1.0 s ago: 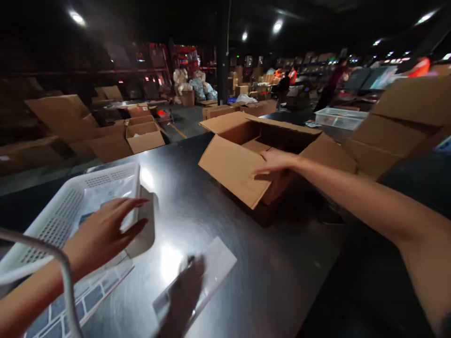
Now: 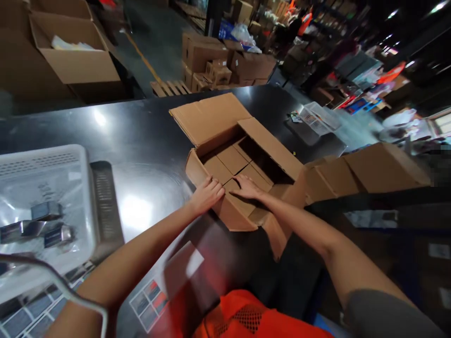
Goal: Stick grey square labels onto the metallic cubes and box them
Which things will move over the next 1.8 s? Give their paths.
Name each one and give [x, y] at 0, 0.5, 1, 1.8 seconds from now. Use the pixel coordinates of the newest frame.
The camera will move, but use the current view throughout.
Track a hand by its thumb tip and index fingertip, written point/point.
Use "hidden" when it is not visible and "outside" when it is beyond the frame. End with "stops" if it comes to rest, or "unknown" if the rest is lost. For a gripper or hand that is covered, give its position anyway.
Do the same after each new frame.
right hand: [232, 190]/[234, 178] [224, 187]/[231, 178] [224, 194]/[231, 175] [230, 192]/[232, 179]

